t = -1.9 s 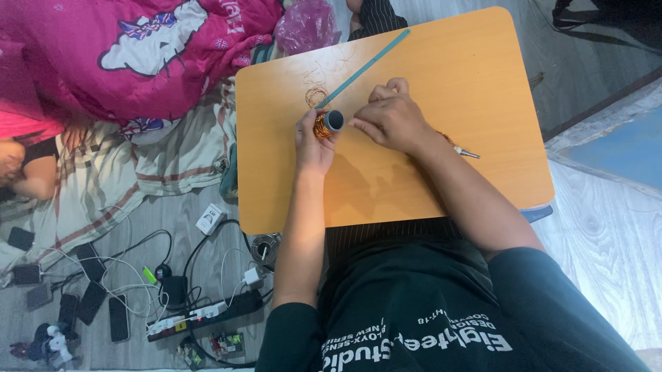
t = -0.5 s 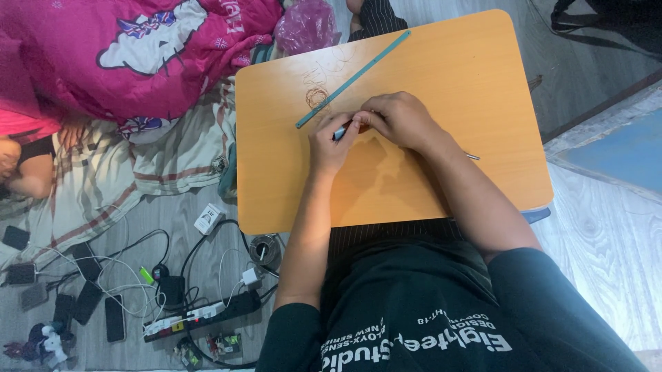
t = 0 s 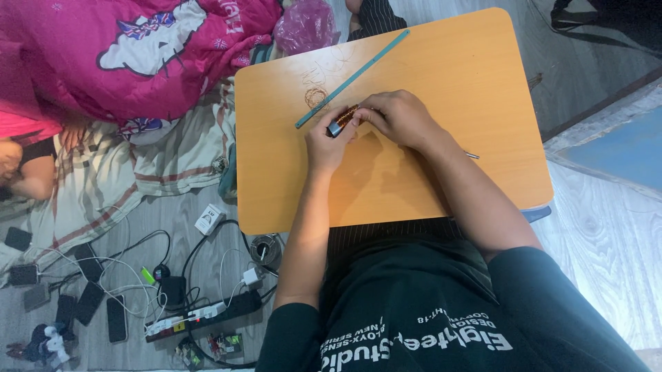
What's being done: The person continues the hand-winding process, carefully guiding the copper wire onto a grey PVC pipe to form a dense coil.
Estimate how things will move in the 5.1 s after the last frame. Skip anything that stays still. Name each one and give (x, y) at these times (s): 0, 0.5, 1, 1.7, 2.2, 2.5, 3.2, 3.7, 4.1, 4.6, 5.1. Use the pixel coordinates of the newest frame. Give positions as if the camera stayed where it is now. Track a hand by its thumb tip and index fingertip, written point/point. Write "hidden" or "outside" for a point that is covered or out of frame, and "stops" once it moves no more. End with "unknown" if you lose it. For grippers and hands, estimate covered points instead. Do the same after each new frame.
grey PVC pipe with copper coil: (342, 121) (335, 112) (331, 121) (356, 138) (341, 118) (338, 113) (343, 123) (357, 133) (339, 119) (331, 115) (332, 122)
left hand: (357, 120)/(344, 107) (326, 108)/(330, 103) (319, 115)/(340, 113) (363, 139)/(362, 125) (343, 118)/(338, 106) (334, 109)/(334, 100) (330, 111)/(338, 117) (358, 125)/(357, 123) (338, 112)/(340, 107) (322, 109)/(324, 106) (318, 105)/(341, 116)
right hand: (356, 112)/(361, 114) (354, 117)/(355, 118) (349, 126)/(358, 131) (364, 119)/(380, 125) (359, 122)/(356, 129) (357, 129)/(353, 133) (359, 120)/(372, 122) (360, 119)/(368, 122) (357, 123)/(360, 124) (356, 127)/(352, 128) (350, 121)/(358, 124)

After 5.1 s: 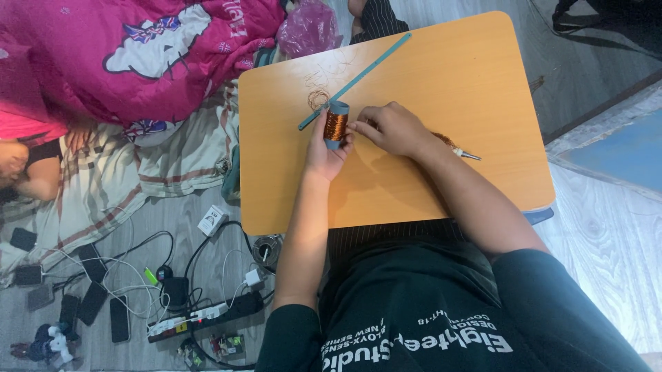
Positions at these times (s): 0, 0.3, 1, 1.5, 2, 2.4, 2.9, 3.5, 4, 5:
left hand: (322, 108)/(344, 119) (317, 109)/(344, 118) (324, 112)/(346, 115) (334, 112)/(344, 115) (326, 113)/(346, 111) (340, 119)/(343, 121) (337, 116)/(340, 124) stops

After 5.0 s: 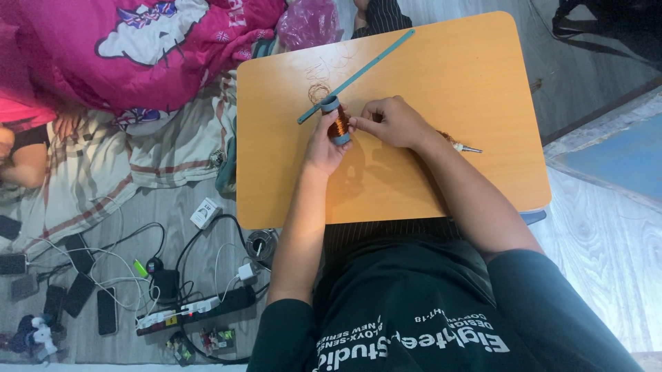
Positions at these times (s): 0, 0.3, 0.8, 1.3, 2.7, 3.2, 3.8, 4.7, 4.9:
left hand: (336, 111)/(345, 108) (336, 110)/(345, 108) (339, 109)/(343, 116) (336, 105)/(348, 107) (333, 106)/(348, 114) (342, 112)/(339, 113) (336, 107)/(348, 109) (349, 111)/(347, 117) (347, 111)/(347, 115)

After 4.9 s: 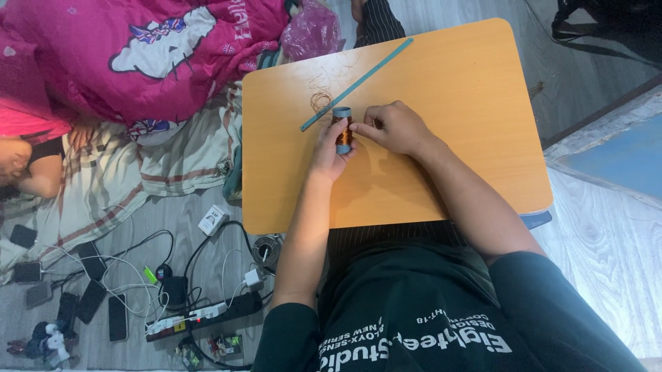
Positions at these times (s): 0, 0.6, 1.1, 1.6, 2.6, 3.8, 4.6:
grey PVC pipe with copper coil: (342, 130) (348, 126) (348, 130) (342, 131) (348, 128) (350, 125) (357, 120)
left hand: (347, 118)/(348, 122) (339, 114)/(349, 118) (334, 114)/(355, 120) (347, 121)/(350, 126) (347, 116)/(360, 116) (352, 112)/(364, 114) (361, 110)/(368, 110)
right hand: (351, 127)/(372, 131) (353, 121)/(371, 129) (351, 125)/(370, 130) (351, 126)/(367, 131) (352, 126)/(367, 132) (352, 122)/(368, 129) (363, 118)/(376, 123)

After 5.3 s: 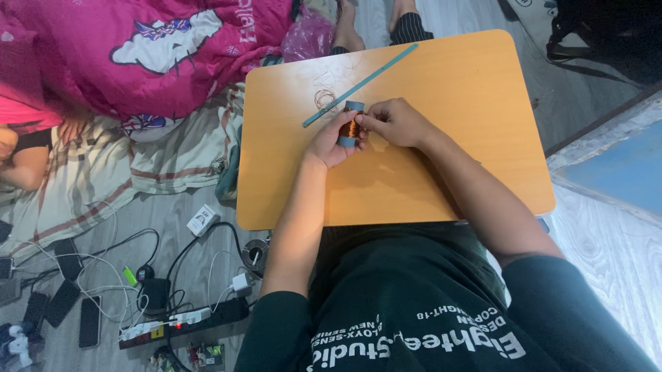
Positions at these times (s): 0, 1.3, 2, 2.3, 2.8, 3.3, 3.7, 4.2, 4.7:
grey PVC pipe with copper coil: (351, 124) (347, 116) (346, 111) (354, 111) (350, 89) (362, 98) (362, 107) (367, 126) (366, 122)
left hand: (355, 112)/(361, 115) (352, 102)/(357, 105) (330, 100)/(356, 92) (339, 102)/(354, 88) (335, 94)/(337, 95) (354, 97)/(339, 94) (357, 102)/(355, 93) (359, 108)/(364, 110) (353, 102)/(361, 115)
right hand: (353, 120)/(366, 131) (375, 112)/(388, 122) (385, 96)/(401, 107) (388, 91)/(393, 97) (387, 115)/(386, 116) (382, 113)/(378, 115) (379, 111)/(378, 109) (376, 113)/(380, 108) (377, 110)/(371, 111)

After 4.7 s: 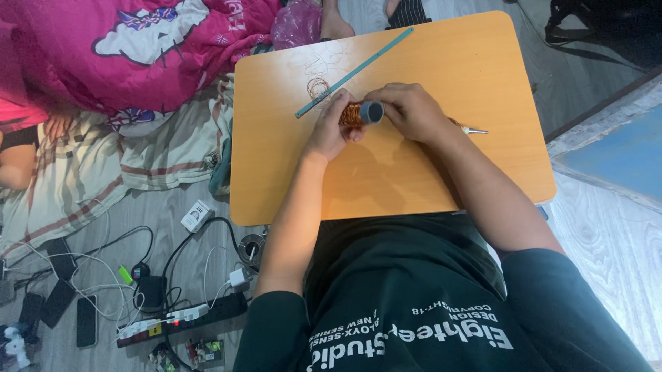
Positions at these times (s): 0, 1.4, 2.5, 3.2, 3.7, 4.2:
grey PVC pipe with copper coil: (361, 114) (327, 87) (368, 114) (333, 85) stops
copper-wound rotor with metal shaft: (455, 126) (421, 141) hidden (449, 119) stops
left hand: (347, 93)/(355, 107) (342, 88)/(323, 76) (374, 129)/(372, 101) (324, 90)/(337, 81) (327, 88)/(333, 79) (337, 90)/(332, 75)
right hand: (371, 101)/(366, 103) (378, 101)/(377, 99) (386, 89)/(381, 91) (375, 99)/(371, 97) (376, 96)/(368, 92) (374, 100)/(366, 95)

